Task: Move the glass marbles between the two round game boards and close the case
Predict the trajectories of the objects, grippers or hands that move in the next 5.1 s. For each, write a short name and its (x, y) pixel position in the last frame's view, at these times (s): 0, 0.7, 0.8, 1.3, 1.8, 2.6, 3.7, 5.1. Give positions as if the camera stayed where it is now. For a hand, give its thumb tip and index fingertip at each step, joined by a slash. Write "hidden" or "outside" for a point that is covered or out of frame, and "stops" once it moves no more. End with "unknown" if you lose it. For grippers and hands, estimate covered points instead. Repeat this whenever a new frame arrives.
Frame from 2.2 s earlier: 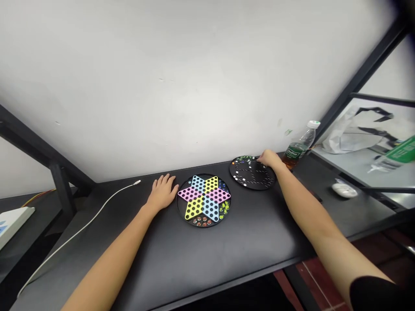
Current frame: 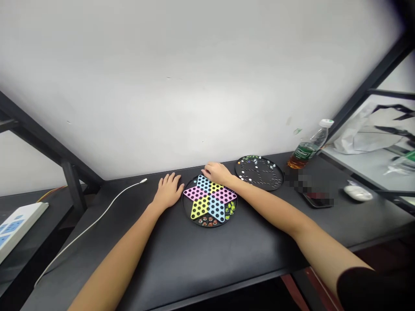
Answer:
right hand: (203, 171)/(206, 174) (202, 168)/(207, 172) (205, 168)/(209, 172) (210, 171)/(214, 176) (215, 174)/(216, 174) unknown

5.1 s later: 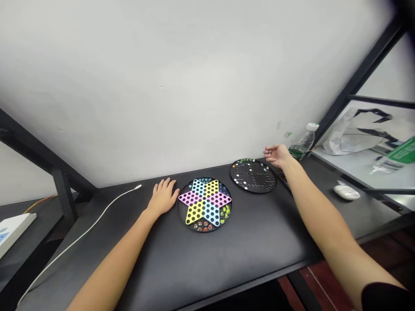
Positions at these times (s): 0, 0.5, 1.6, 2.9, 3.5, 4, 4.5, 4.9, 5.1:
handful of clear whitish glass marbles: (269, 153) hidden hidden (265, 168) (277, 154) (267, 166) (269, 154) hidden hidden
right hand: (264, 147)/(267, 150) (253, 162)/(254, 159) (258, 165)/(265, 165) (265, 171)/(264, 169) (273, 145)/(279, 151) (266, 170)/(267, 168) (264, 149)/(267, 150) (229, 156)/(233, 164) (186, 181)/(194, 185)

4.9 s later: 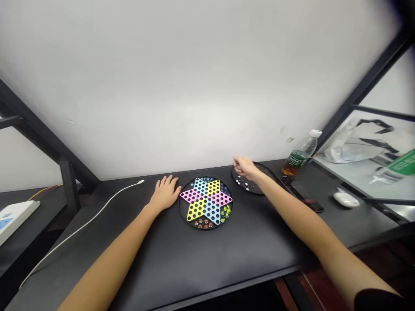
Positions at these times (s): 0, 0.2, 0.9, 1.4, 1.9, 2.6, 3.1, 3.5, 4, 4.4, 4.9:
round Chinese checkers board with colorful star: (206, 202) (206, 203) (219, 207) (220, 214) (218, 214) (218, 212) (218, 210) (218, 201) stops
right hand: (232, 157)/(236, 165) (189, 178)/(196, 183) (203, 179)/(206, 184) (201, 184)/(205, 186) (196, 187)/(201, 187) (203, 178)/(207, 181) (222, 181)/(220, 183) (238, 184)/(239, 187) (240, 165)/(237, 163) (240, 160)/(240, 159) (246, 156)/(248, 158)

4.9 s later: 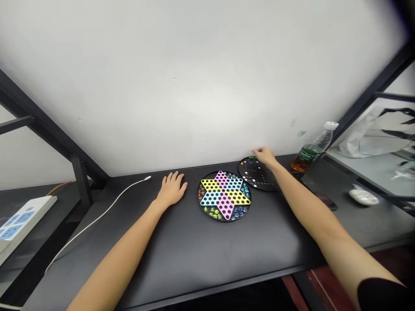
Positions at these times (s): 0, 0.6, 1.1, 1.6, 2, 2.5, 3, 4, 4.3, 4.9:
handful of green glass marbles: hidden hidden hidden hidden hidden (269, 154) hidden hidden (262, 160) hidden
right hand: (253, 152)/(255, 154) (247, 158)/(251, 159) (248, 155)/(252, 158) unknown

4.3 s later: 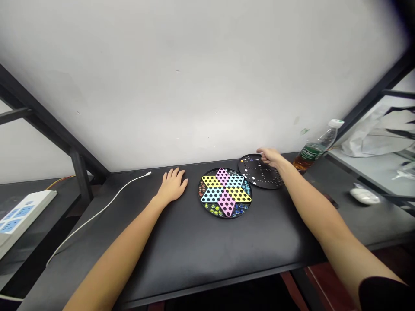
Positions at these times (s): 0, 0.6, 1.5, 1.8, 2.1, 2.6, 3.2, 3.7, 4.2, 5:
round game board lid, black inside with printed top: (261, 171) (261, 171) (261, 171) (261, 171) (261, 171) (261, 171) (261, 171) (262, 168) (263, 166) (223, 192)
handful of green glass marbles: (264, 157) hidden hidden hidden (211, 173) (211, 173) (211, 173) (211, 173) (211, 173) hidden
right hand: (257, 150)/(260, 152) (221, 153)/(228, 161) (200, 171)/(205, 173) (201, 170)/(206, 174) (234, 158)/(235, 160) (243, 161)/(242, 162) (214, 169)/(213, 168) unknown

